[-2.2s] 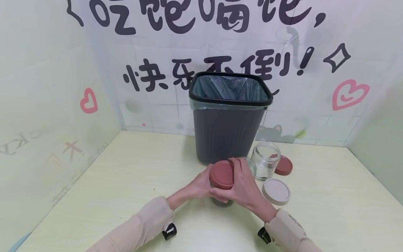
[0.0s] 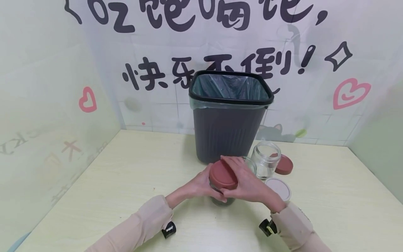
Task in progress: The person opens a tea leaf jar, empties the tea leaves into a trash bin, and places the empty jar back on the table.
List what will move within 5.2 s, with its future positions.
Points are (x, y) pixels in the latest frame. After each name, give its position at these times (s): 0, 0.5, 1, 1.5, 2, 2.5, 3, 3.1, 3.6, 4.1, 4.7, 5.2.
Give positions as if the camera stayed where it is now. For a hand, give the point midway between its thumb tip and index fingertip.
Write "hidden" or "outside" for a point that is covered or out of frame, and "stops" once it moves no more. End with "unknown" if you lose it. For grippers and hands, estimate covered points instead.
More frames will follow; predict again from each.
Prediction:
clear glass tea jar: (221, 193) (221, 194) (221, 193) (221, 193) (221, 194) (221, 192) (222, 187) (223, 185) stops
red round jar lid: (224, 174) (223, 174) (223, 174) (223, 174) (223, 173) (223, 173) (230, 168) (237, 166) (264, 186) (253, 202) stops
right hand: (214, 173) (215, 172) (215, 172) (215, 172) (215, 172) (215, 172) (222, 166) (227, 165) (253, 184) (244, 202) (243, 200) (243, 192)

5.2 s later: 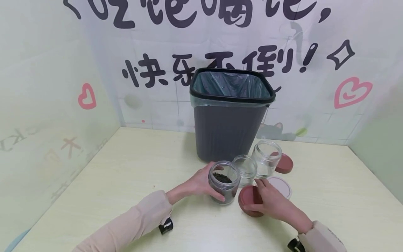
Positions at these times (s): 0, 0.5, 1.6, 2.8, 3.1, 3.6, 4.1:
clear glass tea jar: (224, 183) (206, 175) (166, 97) (191, 58) (195, 61) (202, 59) (206, 58)
left hand: (218, 182) (201, 173) (162, 92) (190, 59) (195, 59) (201, 57) (208, 58)
right hand: (243, 191) (256, 166) (259, 95) stops

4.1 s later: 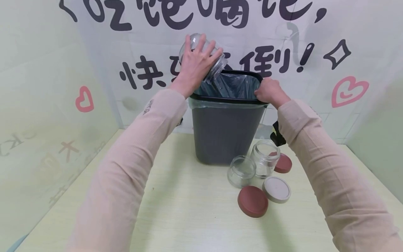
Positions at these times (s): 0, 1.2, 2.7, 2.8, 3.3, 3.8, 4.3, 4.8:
clear glass tea jar: (203, 59) (206, 55) (216, 62) (215, 63) (215, 69) (216, 71) (216, 70) (214, 61)
left hand: (205, 59) (209, 58) (208, 66) (207, 67) (217, 75) (217, 74) (215, 78) (209, 64)

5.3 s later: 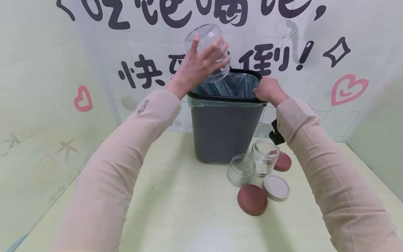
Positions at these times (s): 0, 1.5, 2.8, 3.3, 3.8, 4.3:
clear glass tea jar: (208, 52) (161, 103) (197, 167) (205, 169) (212, 170) (217, 170)
left hand: (210, 58) (156, 101) (192, 163) (199, 166) (205, 169) (209, 169)

